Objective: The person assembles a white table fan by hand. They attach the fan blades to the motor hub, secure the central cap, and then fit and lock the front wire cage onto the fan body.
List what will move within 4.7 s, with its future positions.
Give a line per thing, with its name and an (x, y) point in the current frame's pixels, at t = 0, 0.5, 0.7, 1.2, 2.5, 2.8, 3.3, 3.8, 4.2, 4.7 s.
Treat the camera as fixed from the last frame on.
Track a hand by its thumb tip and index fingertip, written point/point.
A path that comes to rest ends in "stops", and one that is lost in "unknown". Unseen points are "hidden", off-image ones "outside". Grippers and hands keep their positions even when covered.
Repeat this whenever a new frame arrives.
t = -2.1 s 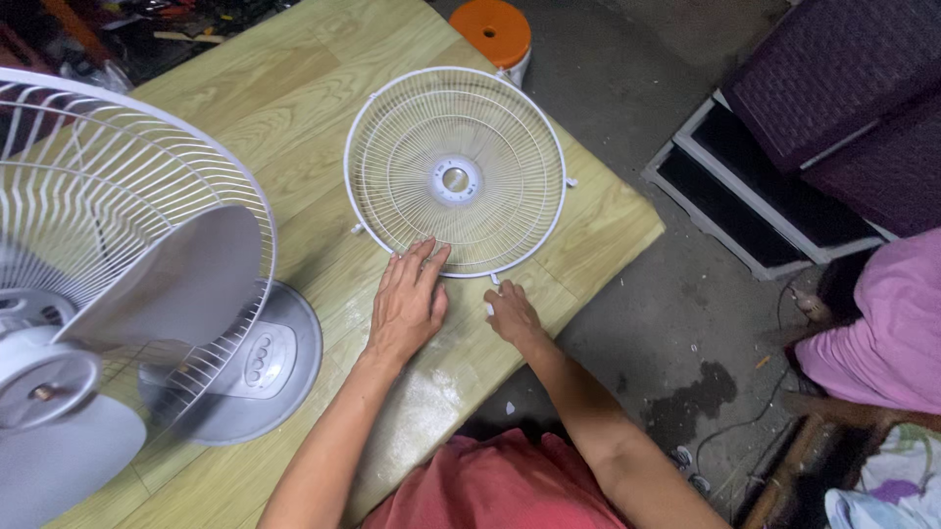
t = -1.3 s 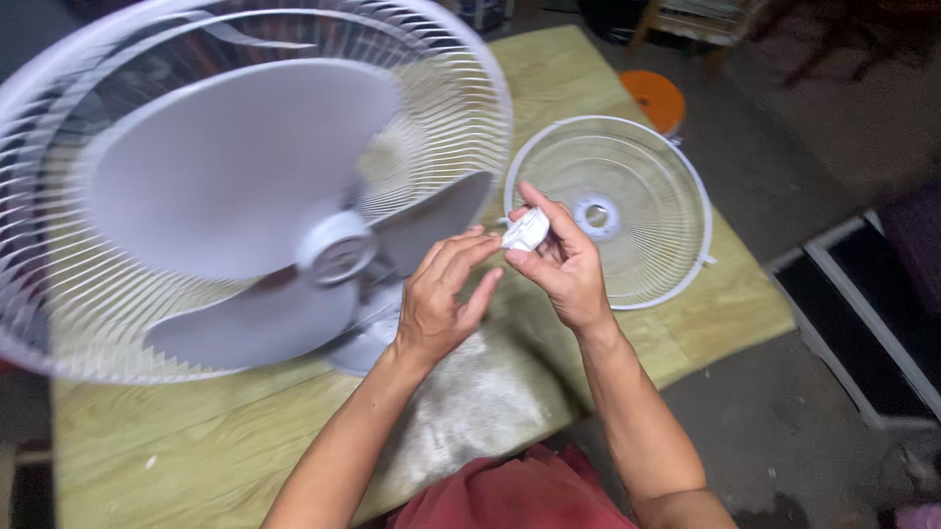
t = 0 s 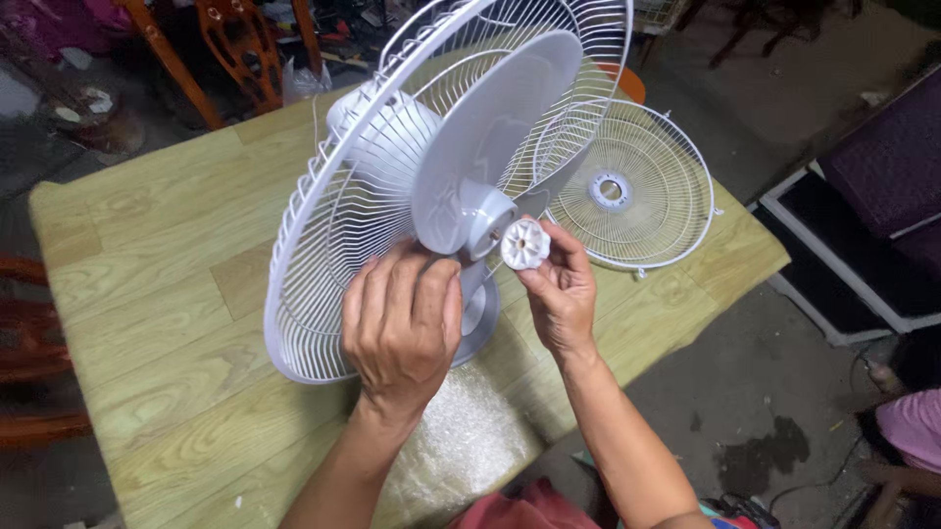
white blade cap: (525, 244) (524, 244) (519, 245) (516, 241) (511, 240) (510, 238) stops
white table fan with grey blades: (441, 206) (452, 205) (454, 203) (459, 200) stops
left hand: (454, 262)/(445, 253) (420, 291)/(418, 287) (420, 288)/(423, 267) (443, 297)/(400, 210) (427, 294)/(405, 216) (429, 297)/(408, 219) (426, 296)/(404, 219) (426, 300)/(404, 218) (429, 300)/(407, 217) (424, 299)/(401, 222)
right hand: (524, 269)/(546, 223) (518, 271)/(546, 226) (512, 271)/(542, 230) (504, 265)/(537, 228) (509, 264)/(535, 228) (509, 261)/(534, 227) (500, 260)/(527, 223) (489, 261)/(518, 223) (483, 267)/(496, 236) (519, 231)/(520, 231)

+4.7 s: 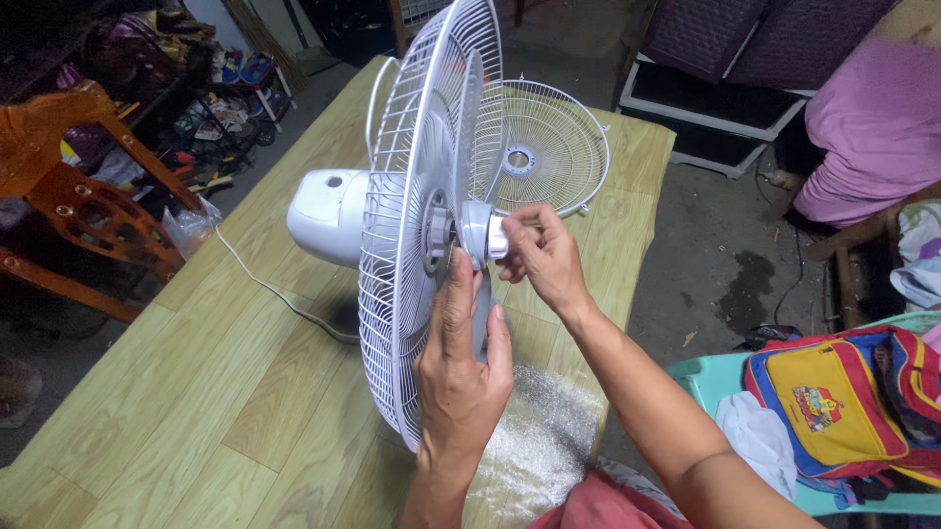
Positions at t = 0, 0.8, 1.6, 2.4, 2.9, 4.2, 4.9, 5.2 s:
white table fan with grey blades: (422, 231) (426, 233) (437, 235) (441, 229) stops
left hand: (496, 312)/(456, 255) (496, 315)/(452, 257) (492, 306)/(492, 248) stops
right hand: (508, 224)/(506, 225) (506, 262)/(509, 226) (504, 262)/(511, 217) (513, 265)/(520, 224) (512, 225)/(515, 216) (512, 236)/(505, 228) (511, 252)/(524, 202) (513, 229)/(509, 224)

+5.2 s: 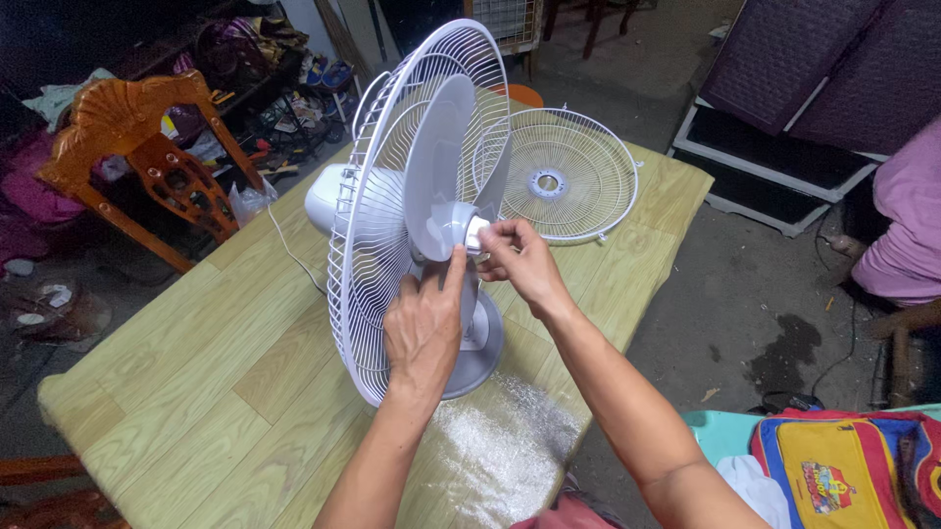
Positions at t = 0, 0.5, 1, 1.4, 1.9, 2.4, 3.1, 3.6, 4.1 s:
white table fan with grey blades: (419, 219) (419, 218) (418, 218) (421, 220) (422, 219) (435, 220) (436, 216) (458, 206) (468, 206)
left hand: (439, 295)/(455, 245) (441, 298)/(454, 246) (439, 299)/(455, 246) (442, 298)/(457, 247) (450, 270)/(448, 240) (448, 231)/(436, 232) (449, 239)/(441, 242) (443, 242)/(406, 235) (426, 230)/(398, 192)
right hand: (488, 233)/(490, 230) (492, 219)/(491, 227) (471, 248)/(486, 215) (475, 242)/(483, 224) (472, 240)/(480, 223) (477, 253)/(486, 228) (472, 258)/(483, 220) (478, 269)/(490, 216) (482, 268)/(492, 224)

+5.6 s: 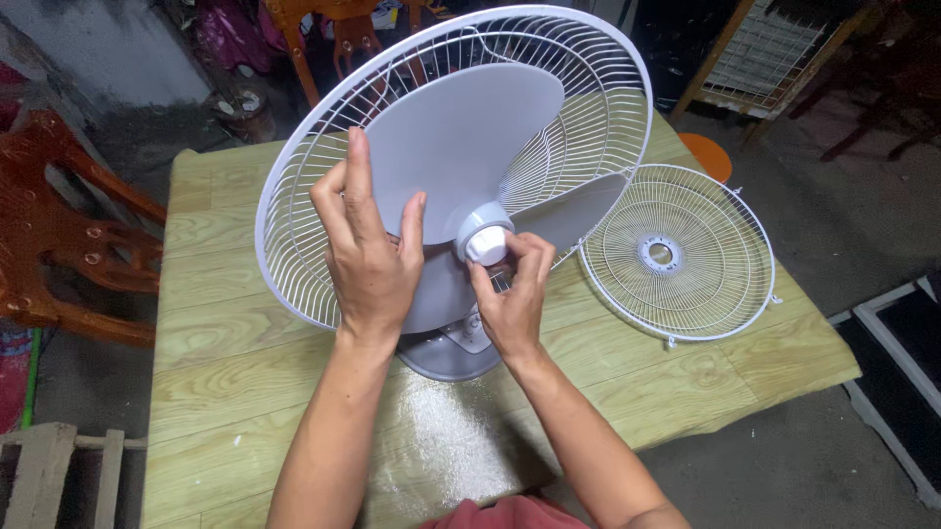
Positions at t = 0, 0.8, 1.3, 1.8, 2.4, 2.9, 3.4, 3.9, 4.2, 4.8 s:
right hand: (474, 264)/(507, 237) (471, 268)/(485, 239) (470, 264)/(508, 239) (489, 281)/(470, 248) (481, 270)/(486, 238) (478, 257)/(507, 241) (473, 265)/(511, 235) (466, 260)/(503, 238) (476, 256)/(505, 235) (477, 273)/(499, 237)

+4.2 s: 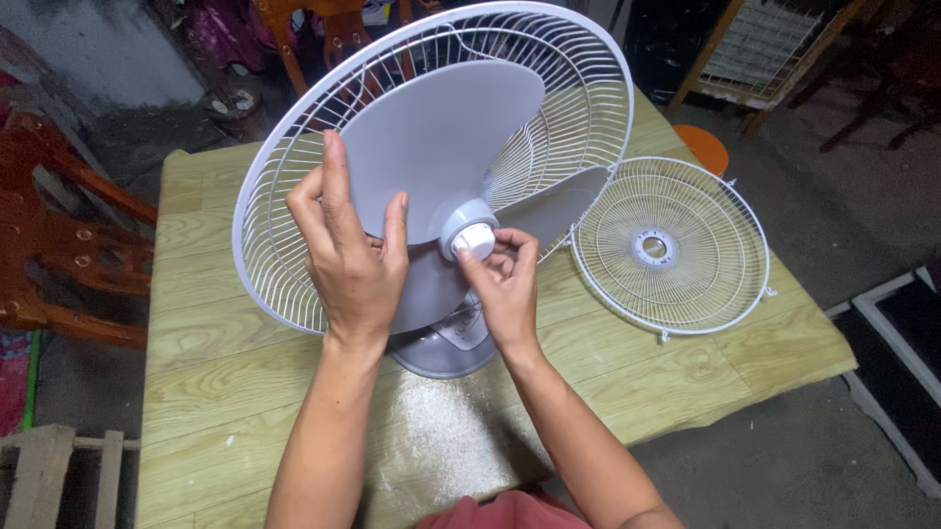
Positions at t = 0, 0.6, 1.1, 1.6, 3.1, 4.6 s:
white table fan with grey blades: (437, 193) (434, 193) (427, 196) (421, 194) (413, 184) (423, 181)
left hand: (404, 199)/(329, 142) (399, 198)/(326, 138) (403, 216)/(316, 153) stops
right hand: (464, 252)/(493, 230) (465, 269)/(486, 232) (461, 272)/(472, 239) (454, 255)/(490, 240) (451, 263)/(472, 232) (449, 253)/(484, 239)

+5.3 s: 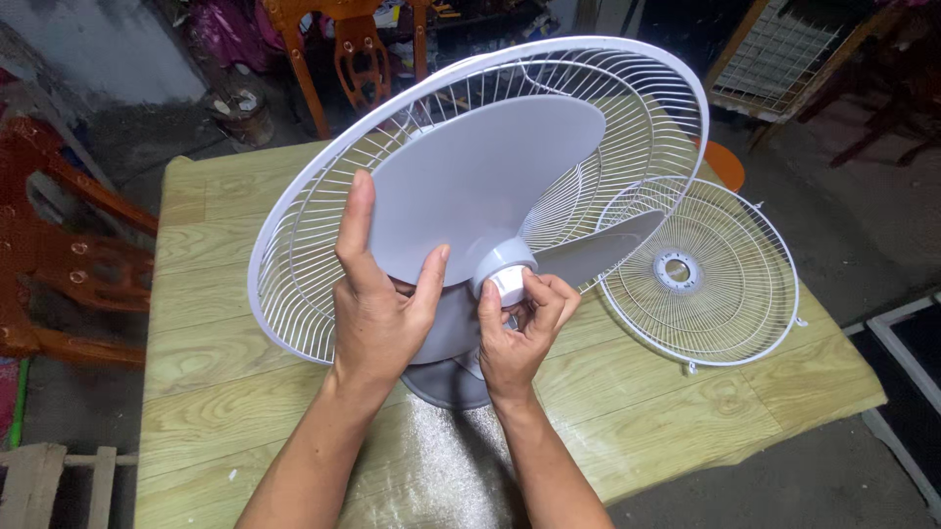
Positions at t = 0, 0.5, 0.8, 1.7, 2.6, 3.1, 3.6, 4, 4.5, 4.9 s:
white table fan with grey blades: (476, 231) (474, 225) (475, 225) (490, 223) (478, 221) (482, 217) (493, 222) (492, 232) (481, 235) (480, 233)
left hand: (442, 252)/(358, 187) (442, 252)/(355, 184) (442, 253)/(359, 186) (453, 255)/(377, 202) (450, 254)/(384, 181) (465, 248)/(394, 163) (462, 249)/(389, 168) (461, 254)/(389, 174) (460, 255)/(394, 173) (453, 258)/(379, 177)
right hand: (486, 289)/(523, 274) (484, 290)/(522, 272) (484, 291)/(522, 271) (500, 286)/(536, 275) (475, 315)/(504, 286) (511, 282)/(512, 288) (571, 297)/(563, 287) (534, 269)/(488, 322) (497, 290)/(503, 325) (495, 290)/(512, 330)

